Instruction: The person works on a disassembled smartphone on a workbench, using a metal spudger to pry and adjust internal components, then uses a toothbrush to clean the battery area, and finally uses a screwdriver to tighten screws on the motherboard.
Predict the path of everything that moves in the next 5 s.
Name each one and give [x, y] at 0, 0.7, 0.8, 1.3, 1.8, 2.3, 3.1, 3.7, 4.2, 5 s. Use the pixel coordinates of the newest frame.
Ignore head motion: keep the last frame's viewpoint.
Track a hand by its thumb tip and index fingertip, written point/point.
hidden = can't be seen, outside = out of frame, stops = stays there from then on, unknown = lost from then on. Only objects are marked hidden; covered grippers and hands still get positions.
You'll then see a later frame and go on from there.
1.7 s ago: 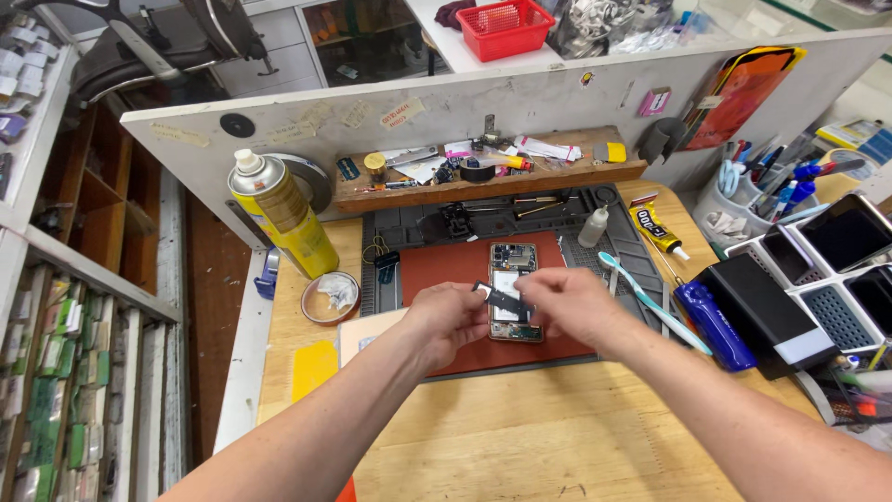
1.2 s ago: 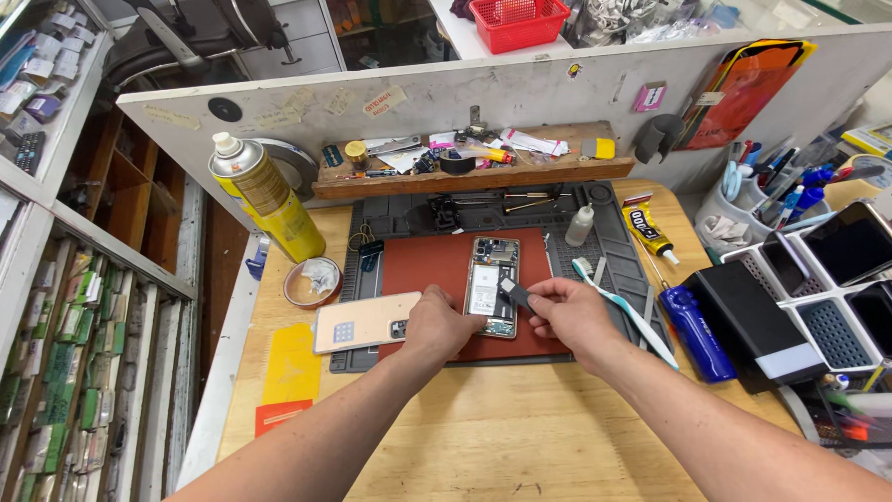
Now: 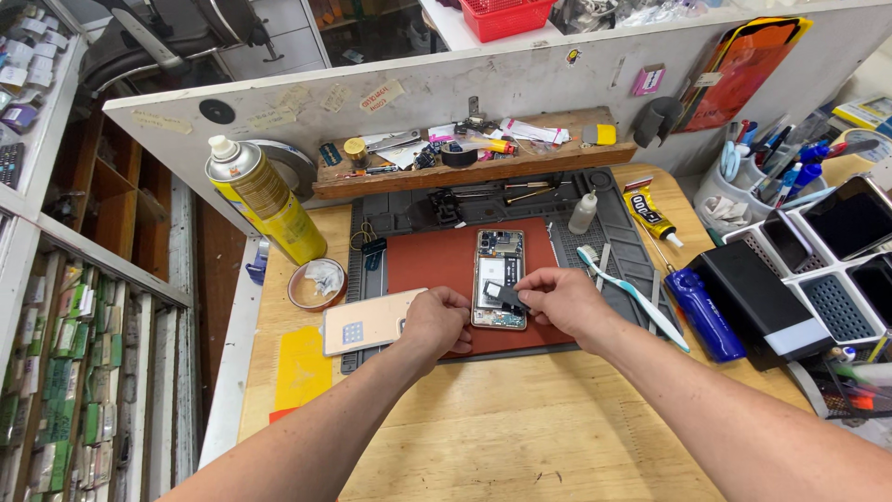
small black speaker module: [505, 296] [497, 318] [496, 318] [496, 317] [496, 319] [506, 321] [503, 320] stops
left hand: [466, 310]/[471, 312] [480, 312]/[468, 315] [481, 312]/[469, 315] [477, 315]/[473, 312] [483, 322]/[472, 318] [503, 325]/[479, 306] [500, 325]/[483, 315] [490, 324]/[483, 305] stops
right hand: [520, 295]/[514, 293] [510, 315]/[508, 311] [509, 316]/[510, 310] [518, 321]/[518, 316] [516, 322]/[520, 315] [520, 315]/[523, 310] [515, 323]/[525, 313] stops

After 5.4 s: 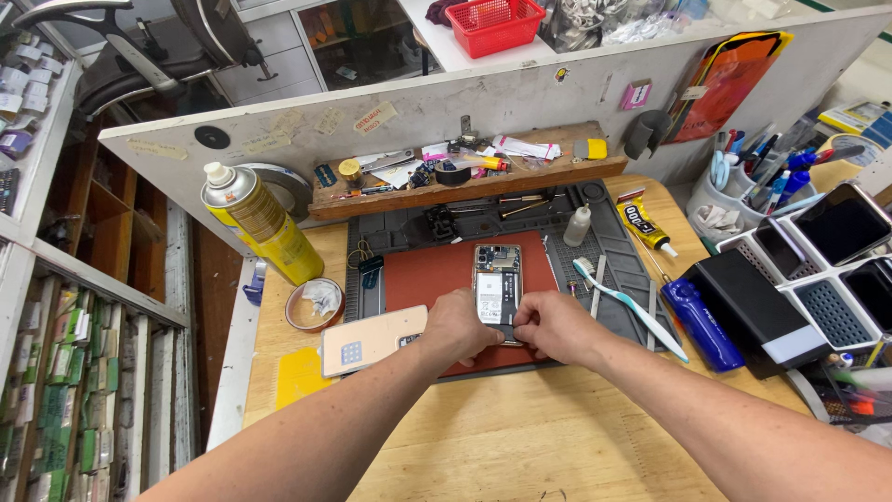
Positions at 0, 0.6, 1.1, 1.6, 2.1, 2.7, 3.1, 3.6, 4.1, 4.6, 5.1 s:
small black speaker module: [503, 335] [497, 330] [500, 328] [501, 328] [499, 332] [466, 306] stops
gold precision screwdriver: [573, 290] [573, 290] [573, 290] [573, 290] [573, 290] [573, 290] [573, 290] [572, 263] [513, 212] [507, 220] [501, 218]
left hand: [500, 341]/[478, 322] [473, 327]/[461, 328] [486, 334]/[466, 334] [488, 337]/[466, 333] [490, 337]/[468, 335] [524, 313]/[479, 274] [516, 341]/[496, 259] [476, 247]/[460, 235] [460, 282]/[461, 284] [444, 297]/[448, 302] [451, 295]/[455, 299]
right hand: [513, 333]/[521, 330] [513, 335]/[525, 328] [516, 338]/[529, 336] [517, 333]/[528, 330] [516, 329]/[528, 331] [540, 317]/[538, 329] [592, 303]/[601, 300] [561, 279]/[566, 282] [513, 223]/[516, 220] [522, 228]/[521, 226] [521, 224]/[521, 223]

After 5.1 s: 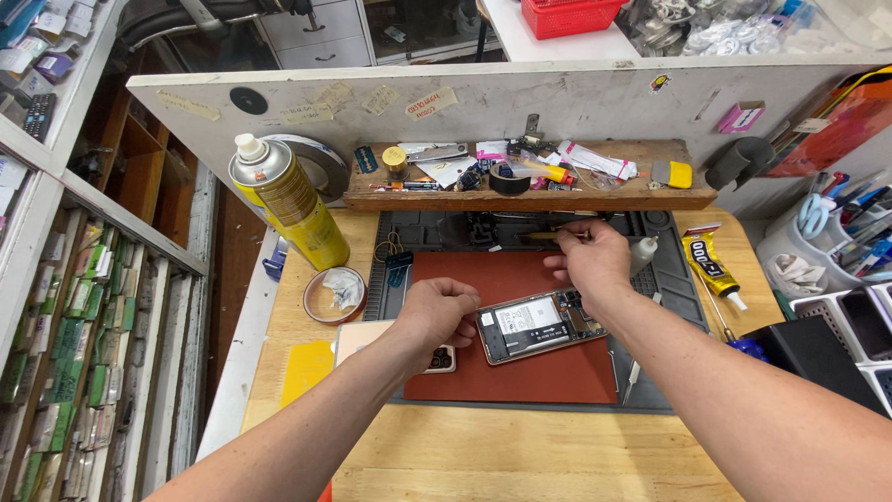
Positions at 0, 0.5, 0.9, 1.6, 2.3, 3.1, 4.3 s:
gold precision screwdriver: [551, 236] [575, 236] [546, 265] [560, 267] [534, 273] [561, 247] [582, 243]
left hand: [475, 299]/[478, 304] [482, 304]/[486, 310] [486, 292]/[476, 268] [479, 285]/[477, 285] [453, 290]/[460, 280] [482, 290]/[479, 289] [485, 287]/[484, 281]
right hand: [561, 233]/[561, 231] [580, 234]/[582, 232] [554, 263]/[550, 258] [564, 264]/[561, 264] [537, 269]/[534, 270] [563, 244]/[562, 245] [586, 239]/[583, 241]

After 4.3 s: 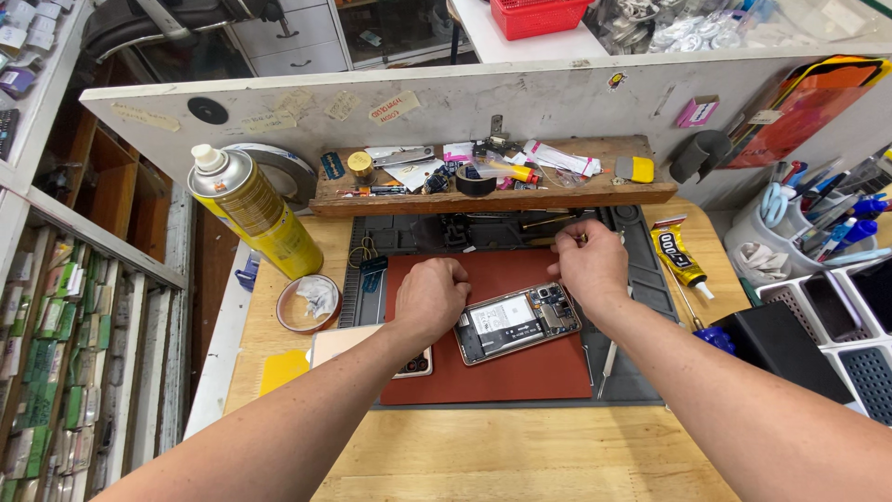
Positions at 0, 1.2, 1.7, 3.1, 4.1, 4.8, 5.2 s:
gold precision screwdriver: [548, 241] [520, 236] [515, 262] [507, 258] [488, 271] [493, 267] [488, 273]
left hand: [464, 288]/[464, 283] [459, 284]/[454, 273] [448, 286]/[447, 283] [443, 274]/[447, 264] [455, 286]/[456, 272] [448, 278]/[454, 265] [451, 284]/[453, 274]
right hand: [561, 236]/[559, 238] [534, 233]/[531, 232] [530, 257]/[526, 259] [529, 244]/[526, 232] [498, 256]/[497, 250] [508, 253]/[502, 246] [500, 263]/[493, 252]

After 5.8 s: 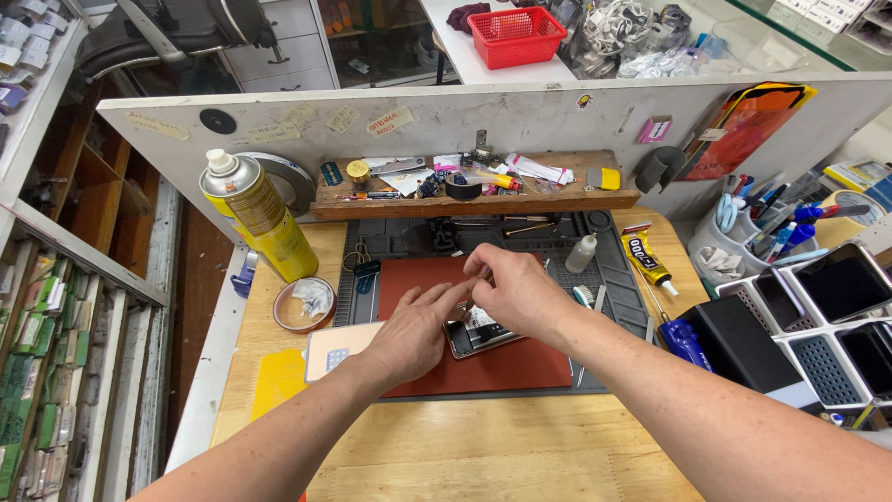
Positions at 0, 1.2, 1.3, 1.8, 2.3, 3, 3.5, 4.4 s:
gold precision screwdriver: [468, 296] hidden hidden hidden hidden hidden hidden [472, 269]
left hand: [430, 329]/[470, 280] [433, 354]/[457, 334] [433, 352]/[459, 333] [436, 359]/[465, 331] [436, 359]/[467, 335] [433, 357]/[458, 331] [420, 293]/[421, 290] [413, 277]/[418, 268]
right hand: [475, 284]/[473, 274] [465, 297]/[459, 287] [461, 301]/[471, 291] [470, 297]/[476, 285] [478, 295]/[472, 275] [465, 296]/[472, 282] [466, 301]/[457, 284] [483, 255]/[485, 241]

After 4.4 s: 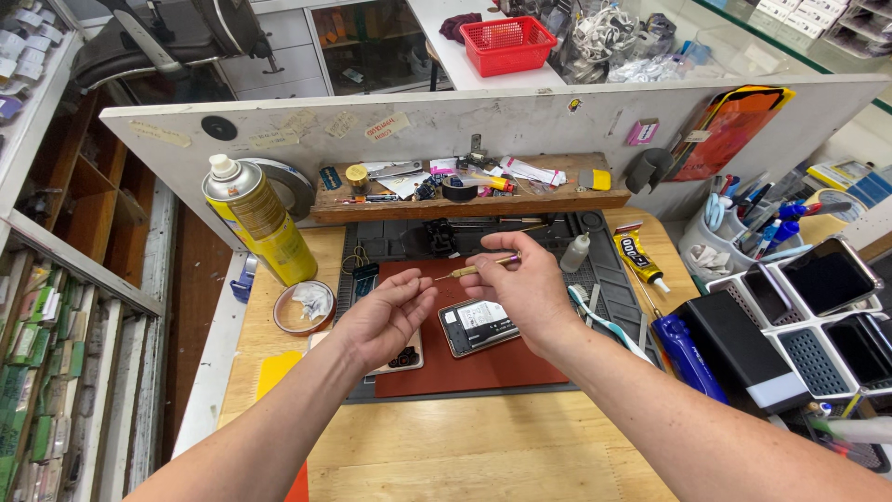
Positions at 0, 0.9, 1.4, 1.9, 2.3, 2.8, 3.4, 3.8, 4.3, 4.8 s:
gold precision screwdriver: [470, 271] [464, 277] [464, 274] [466, 279] [463, 282] [451, 289] hidden hidden hidden hidden
left hand: [411, 280]/[416, 272] [419, 289]/[423, 282] [418, 284]/[424, 280] [420, 288]/[425, 281] [420, 293]/[424, 283] [414, 320]/[442, 281] [412, 321]/[433, 278] [424, 300]/[429, 291] [429, 297]/[432, 289] [403, 290]/[398, 281]
right hand: [480, 257]/[482, 243] [475, 266]/[473, 250] [475, 264]/[474, 247] [475, 269]/[474, 252] [471, 270]/[469, 255] [458, 283]/[446, 264] [448, 293]/[447, 277] [439, 293]/[446, 283] [438, 290]/[441, 280] [441, 283]/[433, 271]

